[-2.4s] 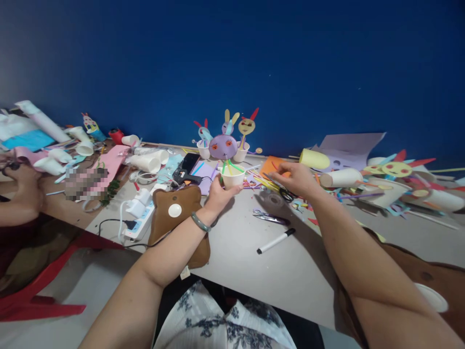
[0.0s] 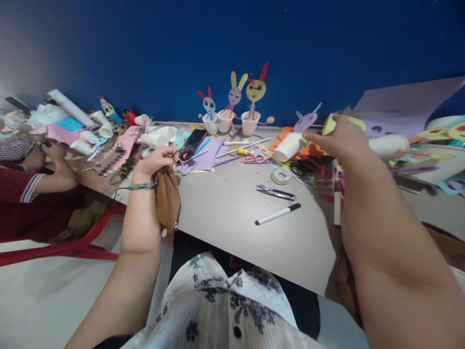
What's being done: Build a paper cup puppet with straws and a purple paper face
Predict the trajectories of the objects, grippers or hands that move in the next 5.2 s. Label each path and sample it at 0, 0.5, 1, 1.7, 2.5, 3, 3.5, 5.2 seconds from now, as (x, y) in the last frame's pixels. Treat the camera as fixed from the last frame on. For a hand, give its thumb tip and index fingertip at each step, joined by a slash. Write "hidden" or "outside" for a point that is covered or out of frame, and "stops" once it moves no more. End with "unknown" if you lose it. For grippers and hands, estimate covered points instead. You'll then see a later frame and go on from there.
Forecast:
left hand: (173, 165)/(175, 162) (178, 165)/(180, 160) (176, 164)/(178, 160) (175, 164)/(178, 160) (177, 164)/(180, 160) (176, 164)/(178, 160) (178, 164)/(182, 160) (188, 165)/(190, 163)
right hand: (302, 137)/(334, 117) (230, 175)/(225, 172) (198, 175)/(201, 167) (197, 169)/(204, 163) (202, 159)/(207, 163) (195, 186)/(192, 181) (216, 189)/(215, 186) (219, 179)/(208, 177)

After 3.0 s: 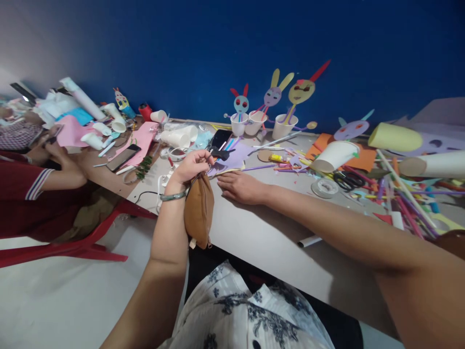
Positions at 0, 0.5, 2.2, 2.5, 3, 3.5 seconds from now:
brown hand warmer pouch: (198, 210) (201, 211) (206, 211) (212, 213) (217, 209) (217, 209)
left hand: (209, 169)/(211, 165) (210, 170)/(214, 165) (220, 170)/(221, 169) (233, 172)/(232, 168) (253, 183)/(254, 182) (266, 177)/(264, 179)
right hand: (223, 193)/(217, 187) (249, 199)/(246, 195) (249, 187)/(235, 184) (281, 188)/(264, 184) (294, 209)/(285, 209) (297, 201)/(289, 203)

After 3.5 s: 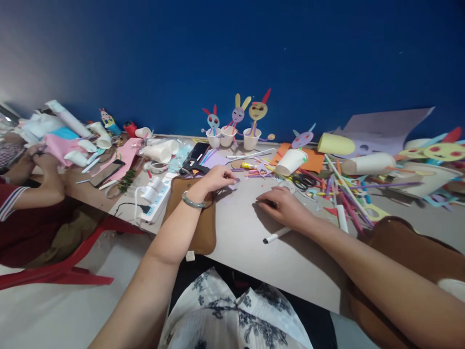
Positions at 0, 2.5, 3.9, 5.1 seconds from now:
yellow glue stick: (247, 166) (247, 166) (286, 171) (282, 172)
small purple paper strip: (232, 187) hidden hidden (243, 169)
left hand: (235, 183)/(234, 184) (252, 195)/(248, 197) (246, 186)/(252, 185) (242, 168)/(237, 178)
right hand: (261, 202)/(256, 204) (293, 184)/(291, 179) (284, 168)/(289, 172) (289, 169)/(290, 174)

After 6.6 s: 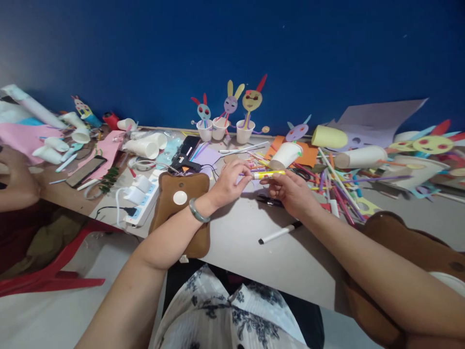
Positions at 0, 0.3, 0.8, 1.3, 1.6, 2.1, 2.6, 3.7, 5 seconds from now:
yellow glue stick: (269, 174) (272, 174) (265, 180) (263, 183) (263, 184) (262, 180) (261, 179) stops
small purple paper strip: (251, 176) (240, 177) (248, 191) (254, 188) (254, 187) (253, 183) (252, 181) (252, 181) (248, 181)
left hand: (254, 175)/(250, 178) (244, 177)/(238, 181) (247, 196)/(246, 193) (261, 190)/(250, 193) (261, 189)/(251, 194) (256, 184)/(251, 183) (252, 178)/(249, 181) (254, 181)/(252, 186) (244, 181)/(242, 188)
right hand: (268, 173)/(269, 173) (270, 171)/(275, 174) (262, 178)/(267, 182) (262, 179)/(263, 185) (262, 177)/(263, 186) (264, 174)/(265, 182) (264, 174)/(262, 179) (264, 172)/(262, 182) (264, 174)/(263, 184)

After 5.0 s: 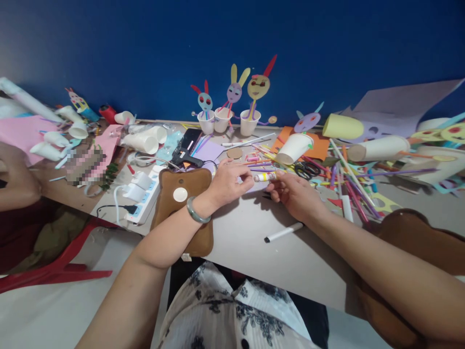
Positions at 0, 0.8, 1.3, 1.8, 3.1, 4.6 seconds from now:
yellow glue stick: (264, 176) (267, 176) (272, 170) (272, 170) (268, 176) (262, 182)
small purple paper strip: (254, 177) (256, 175) (260, 190) (264, 182) (259, 171) (250, 189)
left hand: (249, 177)/(246, 184) (255, 175)/(253, 176) (265, 185)/(257, 200) (266, 181)/(267, 185) (263, 170)/(261, 176) (243, 213)/(246, 202)
right hand: (272, 170)/(269, 179) (274, 167)/(274, 178) (279, 163)/(280, 173) (279, 163)/(279, 173) (275, 169)/(271, 181) (258, 186)/(258, 183)

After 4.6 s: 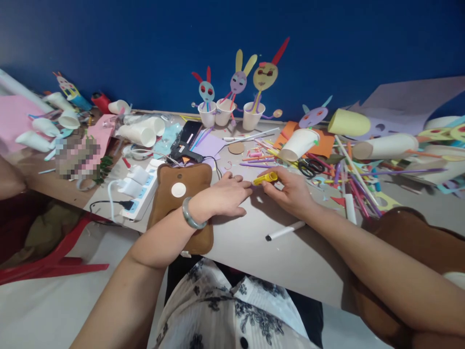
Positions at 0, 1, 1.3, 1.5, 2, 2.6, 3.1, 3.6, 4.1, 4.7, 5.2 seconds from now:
yellow glue stick: (266, 178) (264, 174) (262, 175) (259, 184) (273, 167) (256, 182) (261, 176) (264, 174) (265, 172) (266, 172) (280, 161)
small purple paper strip: (252, 185) (252, 187) (252, 186) (253, 185) (255, 183) (254, 185) (252, 186) (252, 184) hidden hidden (274, 184)
left hand: (245, 210)/(247, 199) (239, 208)/(248, 198) (240, 208)/(248, 197) (239, 207)/(249, 198) (240, 209)/(247, 199) (241, 209)/(247, 197) (241, 208)/(247, 197) (240, 208)/(247, 196) (240, 208)/(248, 196) (241, 207)/(248, 195) (251, 198)/(254, 191)
right hand: (262, 182)/(261, 179) (259, 177)/(263, 177) (259, 178)/(261, 178) (254, 186)/(255, 186) (269, 163)/(272, 166) (252, 186)/(253, 187) (257, 179)/(260, 179) (259, 178)/(260, 175) (261, 177)/(260, 174) (262, 176)/(263, 174) (277, 158)/(281, 160)

